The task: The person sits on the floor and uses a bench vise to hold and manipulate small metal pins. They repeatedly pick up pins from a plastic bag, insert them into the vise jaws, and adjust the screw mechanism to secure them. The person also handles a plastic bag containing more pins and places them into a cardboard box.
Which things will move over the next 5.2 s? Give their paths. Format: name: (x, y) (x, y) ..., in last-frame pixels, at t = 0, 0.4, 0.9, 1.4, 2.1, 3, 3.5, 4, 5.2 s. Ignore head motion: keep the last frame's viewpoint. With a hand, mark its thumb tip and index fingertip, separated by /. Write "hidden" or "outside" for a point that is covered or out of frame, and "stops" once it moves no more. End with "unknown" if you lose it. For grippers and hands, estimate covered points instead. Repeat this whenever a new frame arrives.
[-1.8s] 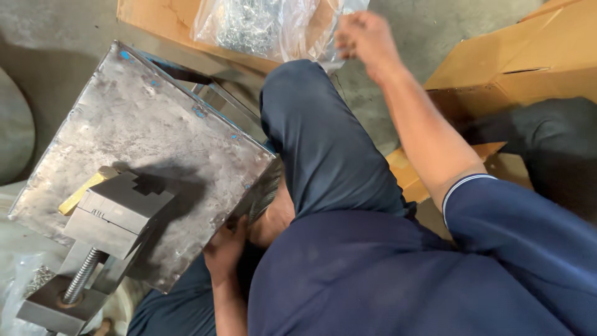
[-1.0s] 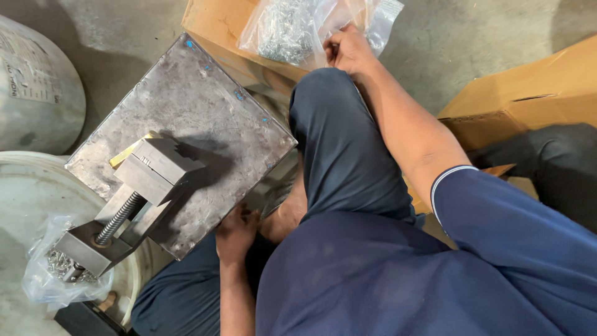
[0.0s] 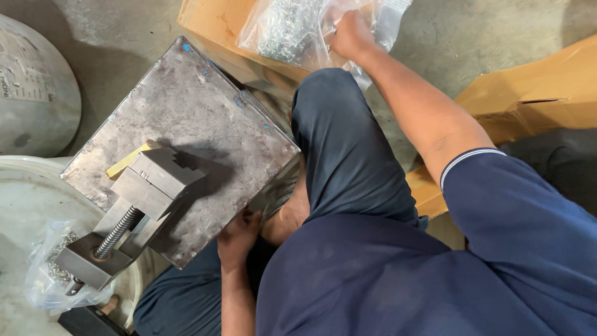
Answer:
handful of small metal pins: hidden hidden hidden hidden (341, 33) (347, 37) (371, 23) (228, 116) (197, 137)
left hand: (260, 214)/(248, 211) (260, 212)/(249, 210) (259, 213)/(247, 208) (260, 213)/(246, 206) (259, 213)/(247, 208) (260, 213)/(247, 208) (263, 209)/(248, 196) (268, 208)/(254, 199) (274, 222)/(267, 210)
right hand: (319, 32)/(324, 17) (322, 39)/(326, 39) (331, 26)/(322, 17) (321, 34)/(318, 23) (337, 5)/(332, 11) (347, 3)/(340, 16) outside/(372, 14) (216, 91)/(228, 100) (217, 127)/(210, 121)

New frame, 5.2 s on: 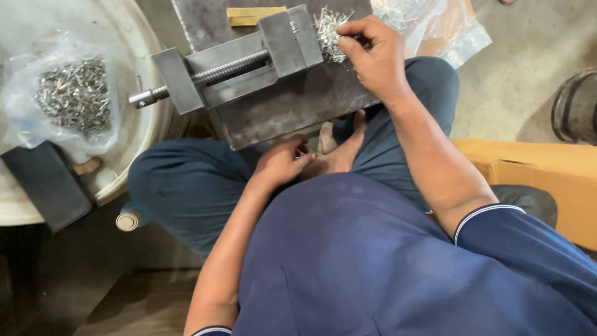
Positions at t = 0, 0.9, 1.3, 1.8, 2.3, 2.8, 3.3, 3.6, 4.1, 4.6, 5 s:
left hand: (311, 158)/(303, 147) (93, 203)/(102, 205) (103, 153)/(102, 155) (101, 165)/(84, 176) (66, 196)/(45, 195) (66, 204)/(50, 204) (67, 206)/(58, 208) (88, 209)/(92, 208) (99, 218)/(123, 204) (155, 230)/(152, 229) (218, 193)/(211, 192)
right hand: (342, 38)/(341, 29) (360, 51)/(362, 47) (361, 42)/(364, 39) (361, 45)/(363, 38) (354, 49)/(358, 47) (344, 58)/(349, 57) (341, 64)/(345, 63) (345, 62)/(348, 59) (350, 68)/(347, 62) (327, 68)/(332, 64) (328, 77)/(334, 72)

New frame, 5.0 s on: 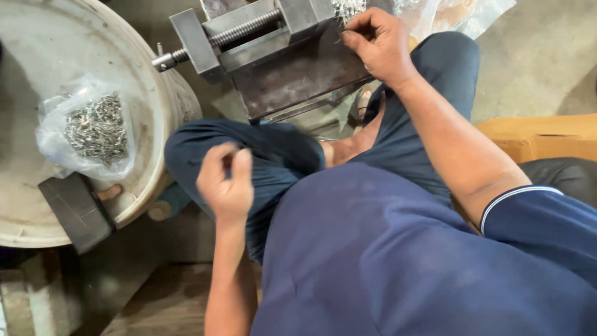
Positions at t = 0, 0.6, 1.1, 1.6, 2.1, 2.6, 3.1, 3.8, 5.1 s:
small metal pin: (340, 39) (355, 36) (352, 39) (355, 27) outside hidden hidden hidden hidden
small metal pin: hidden hidden hidden hidden (347, 33) (347, 33) (344, 47) (341, 37) hidden
left hand: (244, 152)/(237, 151) (354, 49)/(352, 43) (351, 46)/(342, 52) (346, 46)/(346, 50) (337, 41)/(338, 42) (334, 35)/(339, 38) (341, 49)/(346, 40) (337, 41)/(334, 45) (331, 38)/(330, 42)
right hand: (343, 36)/(349, 30) (359, 38)/(363, 32) (362, 37)/(358, 21) (360, 23)/(363, 17) outside outside (348, 51)/(338, 45) (347, 38)/(347, 34) (368, 31)/(365, 22)

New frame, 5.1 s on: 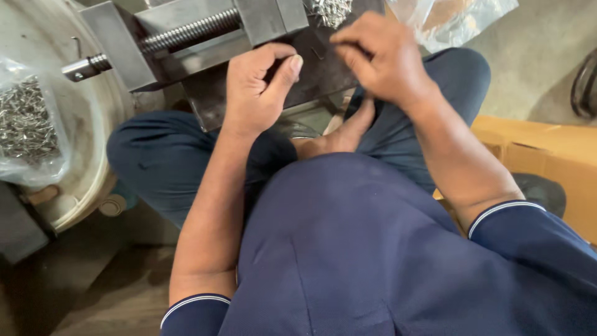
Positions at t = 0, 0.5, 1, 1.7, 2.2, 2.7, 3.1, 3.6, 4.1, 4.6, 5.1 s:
small metal pin: (316, 53) (316, 53) (319, 62) (318, 62) (316, 60) (303, 6) outside outside outside outside hidden
left hand: (297, 60)/(296, 62) (300, 61)/(297, 61) (304, 81)/(316, 46) (304, 92)/(309, 53) (308, 81)/(313, 59) (311, 66)/(304, 47) (304, 65)/(299, 51) (304, 65)/(297, 52) (303, 66)/(297, 52) (300, 65)/(295, 55) (298, 70)/(293, 63)
right hand: (342, 49)/(339, 39) (330, 71)/(323, 60) (332, 77)/(322, 65) (325, 73)/(325, 63) (322, 64)/(324, 64) (317, 4)/outside outside outside outside outside (352, 41)/(349, 29)

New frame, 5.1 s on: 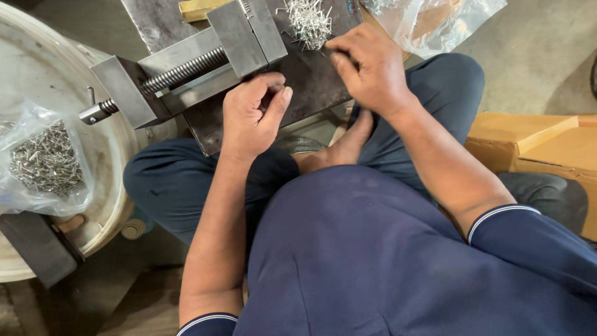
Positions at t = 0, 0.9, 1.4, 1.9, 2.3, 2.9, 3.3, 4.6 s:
small metal pin: hidden hidden (324, 100) (325, 103) (323, 96) (318, 90) (297, 85) (250, 10)
left hand: (288, 91)/(283, 85) (290, 91)/(285, 84) (292, 91)/(286, 82) (295, 94)/(288, 85) (296, 97)/(289, 85) (306, 107)/(294, 88) (314, 105)/(301, 93) (292, 91)/(285, 77)
right hand: (337, 58)/(333, 48) (319, 76)/(319, 61) (332, 55)/(333, 49) (332, 106)/(331, 98) (329, 105)/(327, 94) (322, 91)/(326, 85) (308, 84)/(308, 80) (267, 5)/outside

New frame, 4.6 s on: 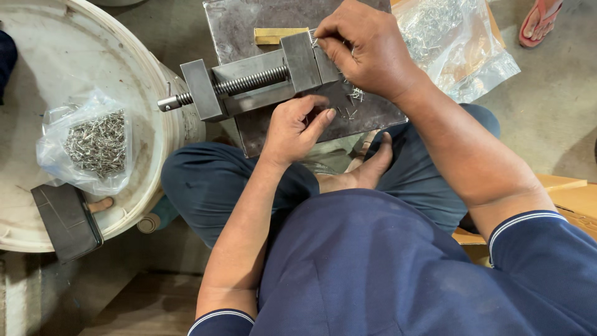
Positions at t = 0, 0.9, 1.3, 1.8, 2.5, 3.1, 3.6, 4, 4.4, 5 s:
small metal pin: hidden (346, 115) (345, 115) (347, 104) (336, 105) (297, 110) (298, 107) (300, 102) (301, 101) (318, 51)
left hand: (332, 114)/(326, 102) (329, 114)/(325, 109) (330, 115)/(324, 109) (342, 119)/(337, 95) (337, 113)/(333, 106) (298, 115)/(296, 115) (295, 111)/(297, 110) (296, 106)/(300, 104) (296, 106)/(298, 109) (313, 102)/(315, 104)
right hand: (326, 42)/(326, 36) (358, 123)/(360, 118) (350, 123)/(353, 118) (357, 101)/(357, 102) (345, 100)/(344, 103) (310, 115)/(307, 106) (310, 110)/(312, 103) (309, 103)/(314, 100) (312, 107)/(316, 102) (329, 51)/(333, 45)

